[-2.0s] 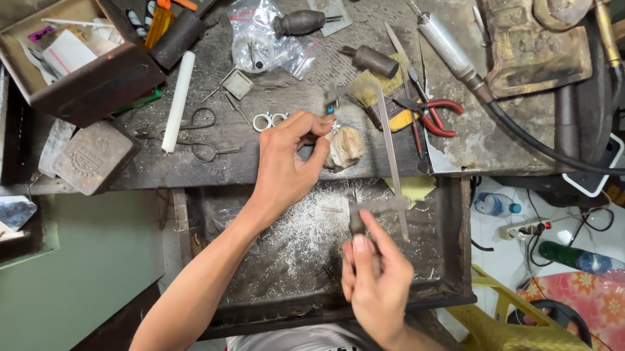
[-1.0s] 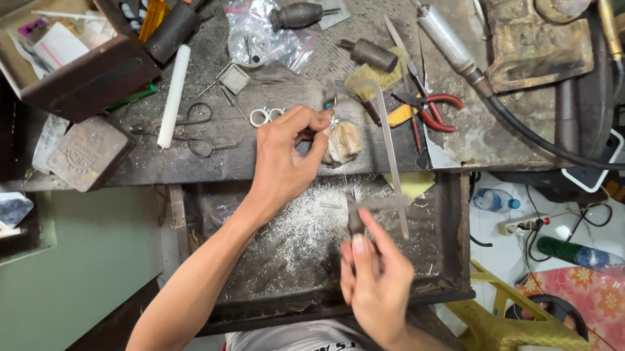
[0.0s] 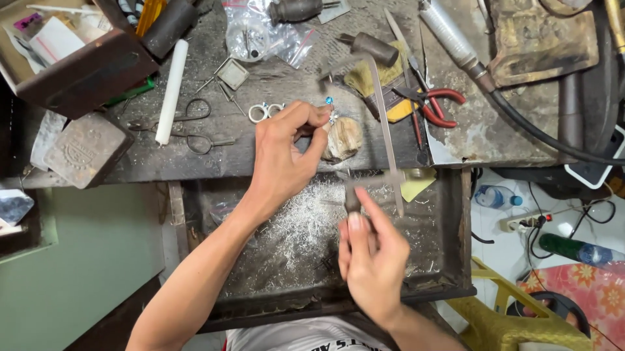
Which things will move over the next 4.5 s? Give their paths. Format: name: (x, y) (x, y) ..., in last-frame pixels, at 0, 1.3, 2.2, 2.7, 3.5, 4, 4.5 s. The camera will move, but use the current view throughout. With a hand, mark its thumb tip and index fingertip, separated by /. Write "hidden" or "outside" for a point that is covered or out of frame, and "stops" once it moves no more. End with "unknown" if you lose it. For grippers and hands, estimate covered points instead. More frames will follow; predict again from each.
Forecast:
jeweler's saw: (387, 135) (407, 112) (403, 106) (410, 103) (414, 114) (403, 88) (413, 110)
silver ring: (332, 116) (349, 114) stops
left hand: (320, 126)/(319, 135) (341, 119)/(349, 108) (343, 119)/(346, 120) (344, 116)/(334, 129) (341, 117)/(330, 125) (343, 118)/(340, 127) (341, 116)/(338, 127)
right hand: (354, 220)/(360, 187) (402, 192)/(398, 172) (395, 187)/(393, 169) (394, 192)/(398, 167) (405, 197)/(407, 176) (397, 176)/(393, 157) (400, 196)/(397, 176)

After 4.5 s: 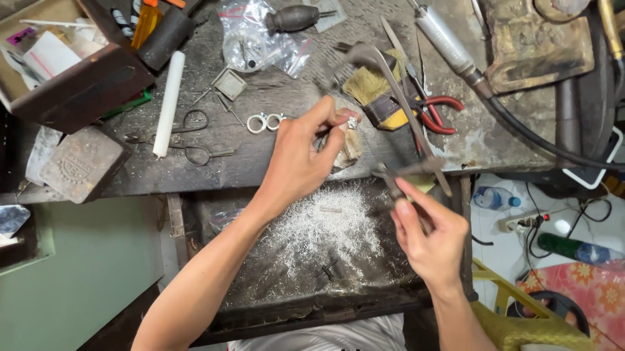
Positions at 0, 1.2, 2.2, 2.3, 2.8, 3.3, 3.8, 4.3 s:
jeweler's saw: (411, 118) (408, 112) (414, 121) (409, 110) (398, 93) (414, 122) (408, 109) (400, 101)
right hand: (400, 205)/(396, 184) (401, 198)/(395, 176) (403, 215)/(406, 187) (402, 204)/(403, 177) (395, 188)/(389, 164) (408, 214)/(401, 191) (402, 197)/(397, 174) (395, 191)/(388, 168)

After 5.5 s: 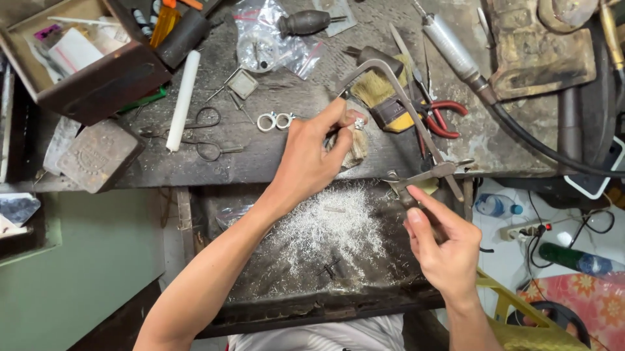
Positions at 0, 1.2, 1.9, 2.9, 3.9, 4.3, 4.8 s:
jeweler's saw: (420, 125) (406, 105) (406, 101) (416, 114) (416, 114) (409, 104) (416, 116)
right hand: (412, 213)/(413, 188) (405, 192)/(399, 170) (406, 189)/(401, 168) (413, 198)/(409, 178) (415, 199)/(411, 178) (409, 192)/(403, 172) (411, 201)/(407, 180)

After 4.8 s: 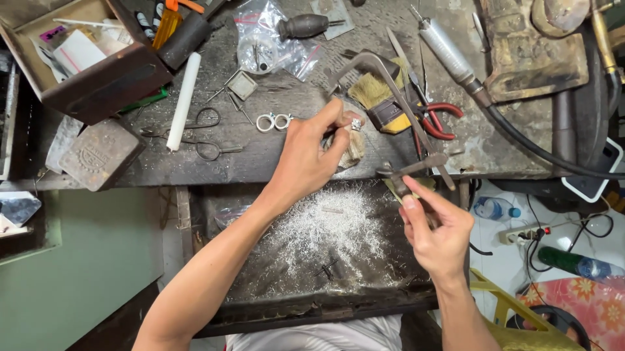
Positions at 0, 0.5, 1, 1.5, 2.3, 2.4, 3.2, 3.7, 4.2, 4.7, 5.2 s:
jeweler's saw: (412, 117) (407, 115) (410, 115) (408, 115) (449, 100) (451, 101) (454, 98) (442, 103) (429, 108) (376, 140) (395, 124)
silver ring: (355, 124) (355, 124) (355, 124) (354, 125) (346, 117) (344, 118) (314, 120) stops
white candle: (184, 101) (184, 101) (184, 101) (184, 101) (184, 101) (184, 101) (184, 101) (184, 101) (180, 102) (339, 166) (206, 103)
left hand: (342, 131)/(340, 140) (342, 131)/(339, 138) (343, 130)/(339, 139) (342, 131)/(339, 140) (346, 127)/(345, 114) (346, 125)/(347, 110) (342, 167)/(329, 175) (282, 130)/(289, 122) (188, 114)/(173, 106) (332, 190)/(335, 180) (211, 109)/(200, 99)
right hand: (408, 201)/(404, 180) (404, 202)/(400, 181) (408, 201)/(403, 180) (406, 202)/(401, 183) (418, 191)/(419, 174) (419, 191)/(420, 173) (419, 190)/(422, 172) (412, 194)/(414, 175) (406, 199)/(407, 180) (382, 216)/(385, 200) (391, 209)/(394, 193)

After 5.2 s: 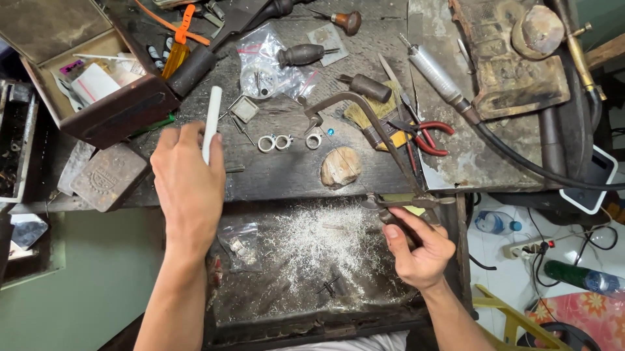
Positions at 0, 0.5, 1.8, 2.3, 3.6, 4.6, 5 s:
jeweler's saw: (390, 144) (403, 135) (391, 131) (399, 125) (397, 116) (394, 113) (393, 112)
silver ring: (313, 141) (314, 144) (351, 144) stops
left hand: (215, 135)/(204, 125) (324, 149)/(320, 139) (343, 145)/(351, 139) (343, 145)/(345, 147) (343, 148)/(341, 157) stops
right hand: (389, 226)/(391, 211) (395, 218)/(396, 205) (388, 213)/(389, 197) (393, 211)/(392, 194) (391, 202)/(389, 183) stops

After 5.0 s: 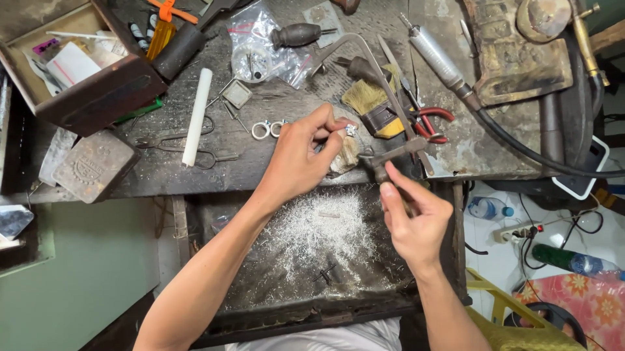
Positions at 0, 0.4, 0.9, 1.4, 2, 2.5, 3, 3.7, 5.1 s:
jeweler's saw: (392, 96) (395, 106) (406, 124) (430, 104) (414, 114) (368, 139) (467, 113) (405, 113) (395, 105)
silver ring: (351, 130) (350, 130) (358, 135) (365, 140) (365, 140) (365, 140) (358, 137) (347, 132) (351, 131)
white candle: (197, 117) (197, 117) (197, 117) (197, 117) (203, 106) (245, 150) (163, 124) stops
left hand: (340, 133)/(337, 141) (340, 132)/(338, 144) (340, 133)/(340, 142) (338, 129)/(337, 123) (212, 110)/(196, 101) (247, 146)/(251, 136) (390, 163)/(370, 135) (359, 148)/(358, 124) (343, 136)/(352, 128)
right hand: (385, 188)/(383, 168) (386, 195)/(386, 176) (393, 205)/(394, 188) (407, 200)/(409, 177) (394, 212)/(397, 190) (377, 228)/(380, 212) (420, 207)/(427, 189) (399, 203)/(399, 185) (389, 195)/(387, 174)

